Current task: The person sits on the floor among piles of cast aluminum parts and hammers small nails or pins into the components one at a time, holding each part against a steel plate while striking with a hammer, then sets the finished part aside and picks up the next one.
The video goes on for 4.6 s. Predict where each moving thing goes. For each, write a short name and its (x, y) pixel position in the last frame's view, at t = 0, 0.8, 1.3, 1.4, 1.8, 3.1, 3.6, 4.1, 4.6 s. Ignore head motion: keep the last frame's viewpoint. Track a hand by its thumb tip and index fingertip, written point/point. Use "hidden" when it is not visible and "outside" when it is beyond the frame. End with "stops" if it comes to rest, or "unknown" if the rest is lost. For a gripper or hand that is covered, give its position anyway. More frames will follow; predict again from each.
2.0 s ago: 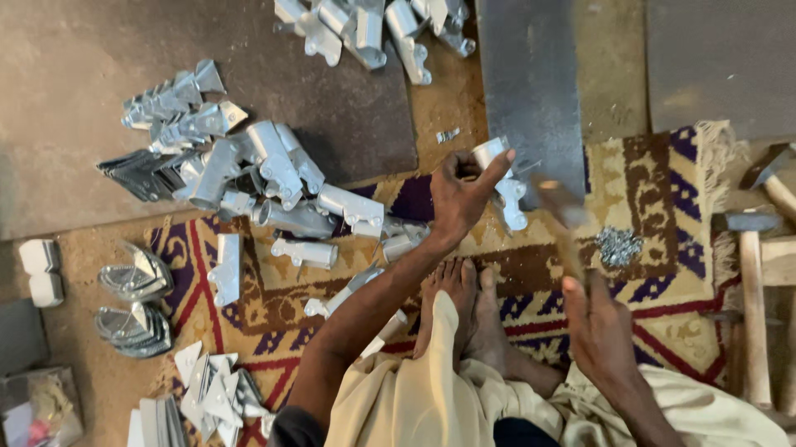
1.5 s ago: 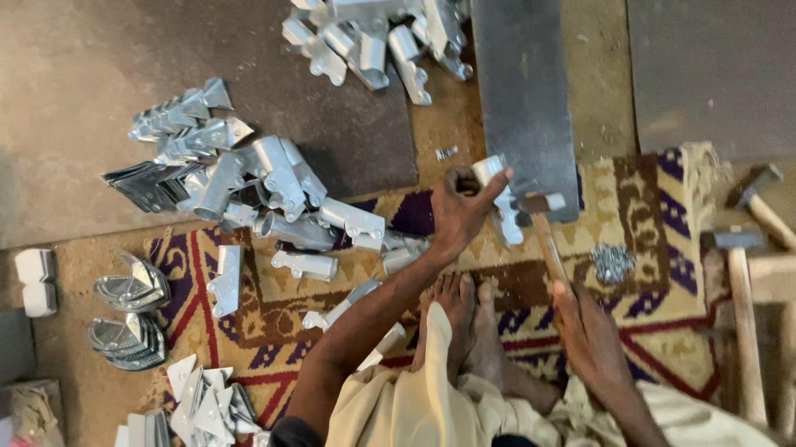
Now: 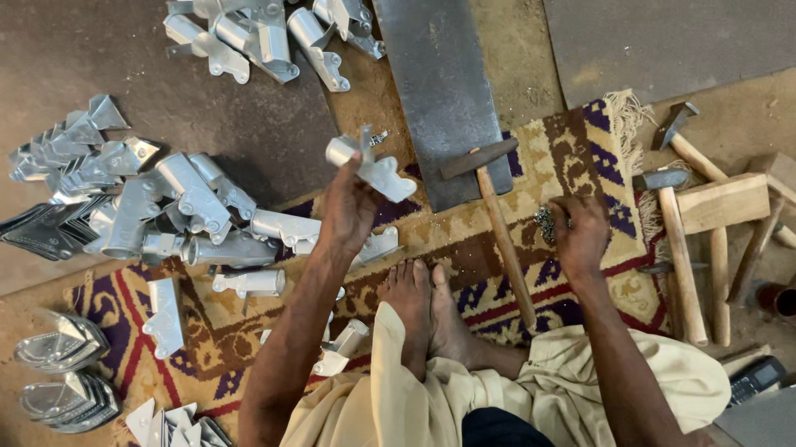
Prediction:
wooden-handled cross-peen hammer: (496, 221) (496, 221) (494, 210) (502, 209) (512, 232) (504, 217) (493, 205) (495, 219) (495, 219)
silver tubular metal bracket: (369, 168) (378, 159) (392, 161) (406, 161) (418, 162) (382, 154) (239, 92) (199, 43) (199, 43)
left hand: (352, 153)/(370, 151) (369, 153)/(375, 140) (385, 161)/(382, 147) (401, 160)/(387, 147) (415, 159)/(402, 151) (374, 147)/(376, 138) (237, 65)/(250, 94) (331, 132)/(314, 109) (382, 291)/(363, 273)
right hand: (554, 206)/(558, 200) (502, 205)/(543, 169) (490, 234)/(524, 213) (497, 241)/(509, 242) (518, 260)/(514, 281) (505, 240)/(507, 271) (492, 229)/(490, 245) (540, 236)/(548, 239) (564, 260)/(567, 262)

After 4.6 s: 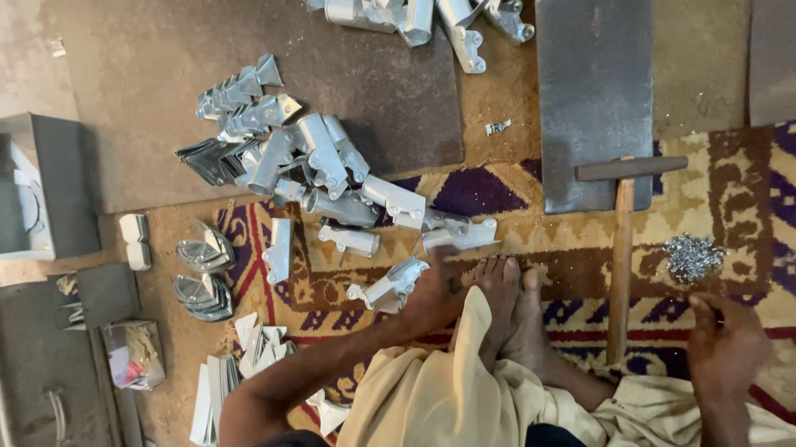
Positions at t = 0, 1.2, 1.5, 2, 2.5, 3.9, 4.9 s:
wooden-handled cross-peen hammer: (623, 233) (623, 233) (626, 233) (650, 253) (647, 262) (746, 259) (632, 231)
silver tubular metal bracket: (460, 236) (497, 233) (508, 201) (543, 175) (549, 178) (535, 164) (498, 151)
left hand: (474, 280)/(458, 258) (522, 248)/(502, 225) (496, 202)/(495, 198) (525, 166)/(529, 172) (541, 170)/(534, 172) (530, 159)/(525, 160) (480, 151)/(490, 152)
right hand: (698, 303)/(701, 305) (612, 273)/(654, 255) (607, 269)/(620, 265) (645, 282)/(631, 305) (648, 286)/(641, 289) (693, 310)/(675, 312) (712, 233)/(716, 225)

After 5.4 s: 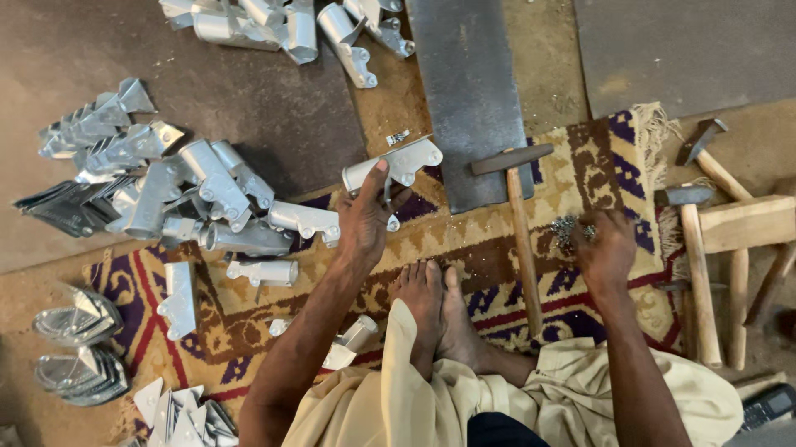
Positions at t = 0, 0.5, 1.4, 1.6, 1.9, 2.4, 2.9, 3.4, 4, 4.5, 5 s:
wooden-handled cross-peen hammer: (520, 221) (520, 221) (538, 239) (553, 244) (517, 227) (532, 236) (531, 234) (538, 232) (519, 225) stops
silver tubular metal bracket: (392, 165) (402, 164) (460, 167) (462, 169) (462, 169) (463, 171) (462, 165) (459, 159) (371, 181) (395, 184) (408, 179)
left hand: (378, 168)/(386, 166) (385, 168)/(388, 166) (432, 176)/(432, 176) (439, 182)/(432, 179) (443, 179)/(438, 183) (442, 180)/(435, 177) (443, 176)/(436, 175) (438, 166)/(431, 164) (323, 148)/(346, 155) (379, 164)/(384, 155) (401, 161)/(401, 162)
right hand: (574, 220)/(581, 215) (476, 188)/(511, 146) (538, 268)/(529, 286) (553, 287)/(538, 300) (524, 261)/(527, 278) (542, 266)/(536, 279) (512, 271)/(523, 287) (543, 261)/(544, 254) (562, 230)/(559, 238) (584, 215)/(591, 211) (537, 209)/(576, 178)

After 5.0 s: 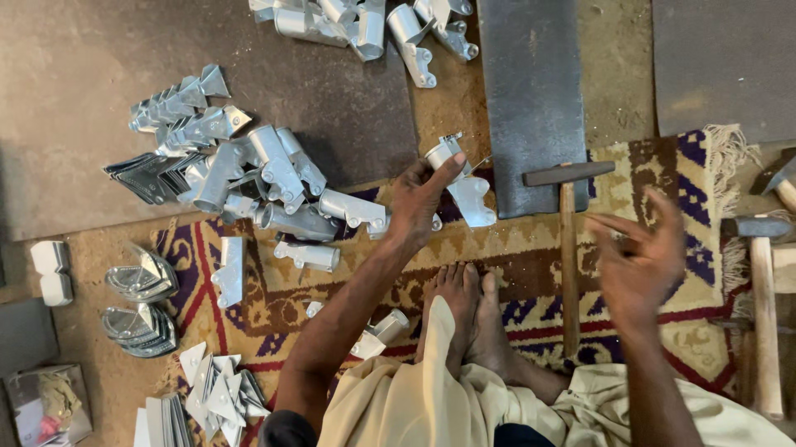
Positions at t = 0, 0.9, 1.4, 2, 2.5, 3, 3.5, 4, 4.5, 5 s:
wooden-handled cross-peen hammer: (568, 238) (594, 252) (563, 241) (575, 242) (577, 245) (563, 235) (563, 235) (563, 235) (563, 235) (595, 245)
silver tubular metal bracket: (460, 181) (501, 185) (505, 184) (505, 182) (506, 184) (420, 179) (448, 177) (453, 170) (461, 163) (491, 162)
left hand: (456, 162)/(454, 163) (502, 162)/(493, 173) (510, 163)/(492, 173) (514, 161)/(489, 172) (513, 164)/(489, 172) (396, 146)/(418, 143) (441, 164)/(443, 158) (446, 158)/(448, 156) (458, 159)/(453, 153) (484, 154)/(480, 152)
right hand: (592, 224)/(640, 196) (588, 282)/(581, 302) (580, 279)/(575, 295) (567, 276)/(578, 291) (573, 280)/(569, 292) (636, 252)/(636, 250) (625, 232)/(634, 230) (623, 239)/(656, 223) (535, 241)/(592, 207) (587, 273)/(583, 294)

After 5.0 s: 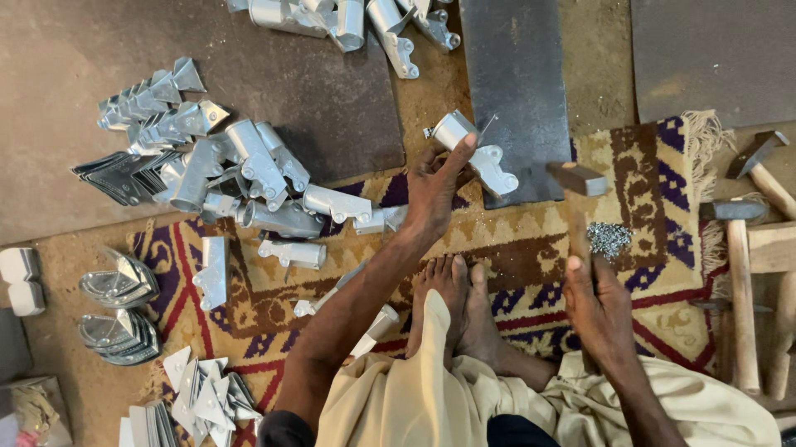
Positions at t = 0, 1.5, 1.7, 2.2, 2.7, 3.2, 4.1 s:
wooden-handled cross-peen hammer: (578, 233) (568, 235) (591, 243) (552, 229) (547, 215) (548, 232) (548, 232)
silver tubular metal bracket: (475, 153) (482, 150) (482, 154) (457, 145) (327, 88) (312, 40) (312, 40)
silver tubular metal bracket: (336, 205) (336, 205) (336, 205) (336, 205) (336, 205) (336, 205) (378, 151)
left hand: (468, 145)/(463, 143) (485, 145)/(472, 146) (485, 143)/(473, 146) (449, 139)/(443, 140) (313, 63)/(327, 77) (387, 127)/(363, 106) (380, 191)/(361, 148)
right hand: (572, 261)/(568, 282) (557, 261)/(568, 265) (578, 273)/(572, 284) (552, 251)/(541, 278) (544, 243)/(537, 261) (589, 255)/(597, 258) (550, 218)/(592, 184)

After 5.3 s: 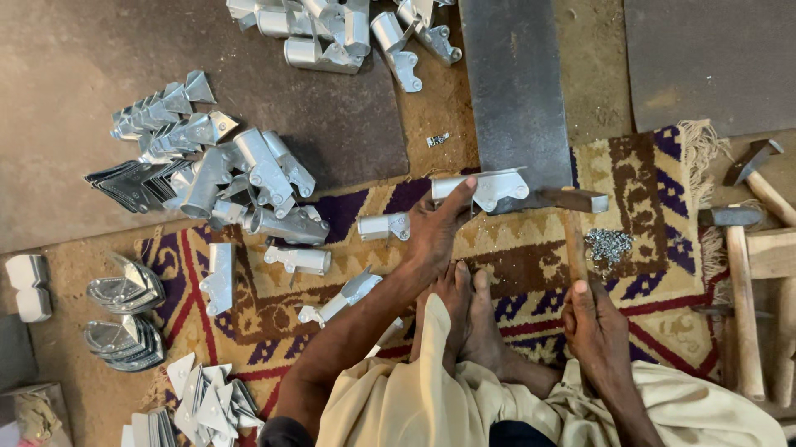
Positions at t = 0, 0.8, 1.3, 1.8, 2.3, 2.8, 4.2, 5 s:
wooden-handled cross-peen hammer: (576, 252) (575, 249) (569, 232) (555, 231) (555, 231) (555, 231) (597, 276) (592, 271)
silver tubular metal bracket: (480, 189) (480, 181) (478, 176) (426, 157) (440, 162) (443, 162) (506, 174) (506, 174)
left hand: (467, 184)/(467, 185) (474, 177)/(467, 178) (472, 171)/(463, 173) (407, 163)/(415, 160) (419, 163)/(430, 165) (427, 164)/(427, 164) (486, 179)/(474, 187) (486, 178)/(476, 183)
right hand: (582, 283)/(565, 303) (562, 284)/(570, 301) (570, 276)/(569, 286) (608, 238)/(604, 237) (603, 231)/(612, 227) (559, 213)/(581, 195) (582, 287)/(569, 293) (576, 282)/(582, 270)

